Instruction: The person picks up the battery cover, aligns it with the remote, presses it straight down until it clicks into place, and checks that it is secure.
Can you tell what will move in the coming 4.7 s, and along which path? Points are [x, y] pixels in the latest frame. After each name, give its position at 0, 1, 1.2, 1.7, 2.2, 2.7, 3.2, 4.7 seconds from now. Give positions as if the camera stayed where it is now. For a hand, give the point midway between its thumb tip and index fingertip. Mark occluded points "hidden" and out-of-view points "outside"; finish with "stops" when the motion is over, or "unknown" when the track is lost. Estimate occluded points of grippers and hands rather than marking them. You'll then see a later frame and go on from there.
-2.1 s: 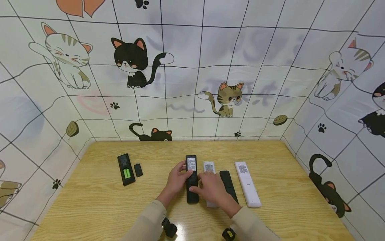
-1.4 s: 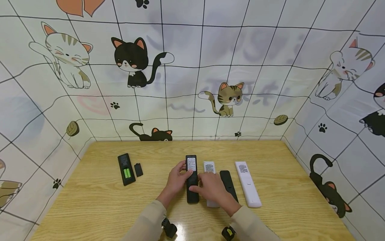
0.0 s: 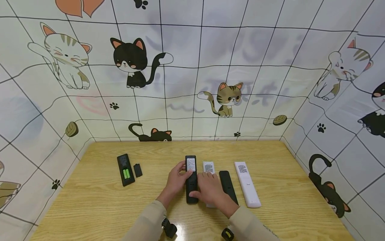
left hand: [193, 165] [192, 168] [192, 169] [193, 172] [193, 174] [192, 175] [191, 176] [184, 172]
right hand: [196, 187] [197, 187] [201, 184] [207, 182] [210, 183] [210, 183] [209, 184] [203, 183]

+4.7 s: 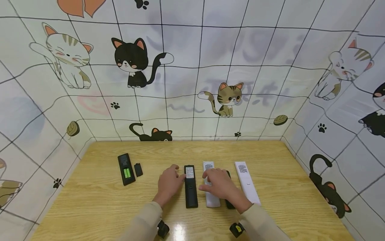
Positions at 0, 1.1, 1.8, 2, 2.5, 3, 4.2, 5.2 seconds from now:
black remote with green batteries: [126, 169] [126, 169] [126, 169] [126, 169] [126, 169] [126, 169] [127, 169] [133, 162]
black battery cover: [138, 170] [138, 170] [138, 170] [138, 170] [138, 170] [138, 170] [140, 171] [149, 164]
left hand: [184, 172] [121, 164] [118, 164] [119, 164] [120, 164] [120, 165] [125, 165] [131, 154]
right hand: [203, 183] [168, 186] [150, 177] [148, 173] [145, 168] [144, 167] [142, 171] [152, 162]

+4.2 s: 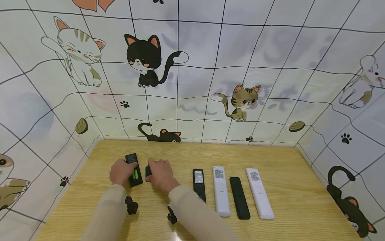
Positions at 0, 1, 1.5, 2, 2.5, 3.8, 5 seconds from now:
black remote with green batteries: [134, 170] [141, 164] [156, 163] [169, 169] [179, 180] [181, 185] [180, 184]
black battery cover: [148, 173] [158, 167] [174, 164] [190, 169] [198, 176] [191, 190] [181, 193]
left hand: [133, 166] [139, 155] [155, 153] [170, 158] [181, 168] [183, 171] [183, 172]
right hand: [150, 173] [161, 165] [176, 161] [192, 165] [200, 173] [193, 186] [182, 189]

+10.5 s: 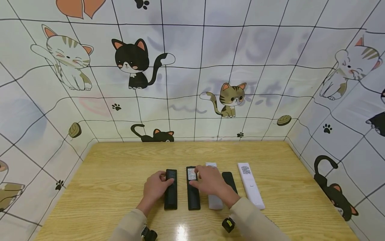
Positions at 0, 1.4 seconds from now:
left hand: [171, 176] [136, 167]
right hand: [195, 178] [254, 162]

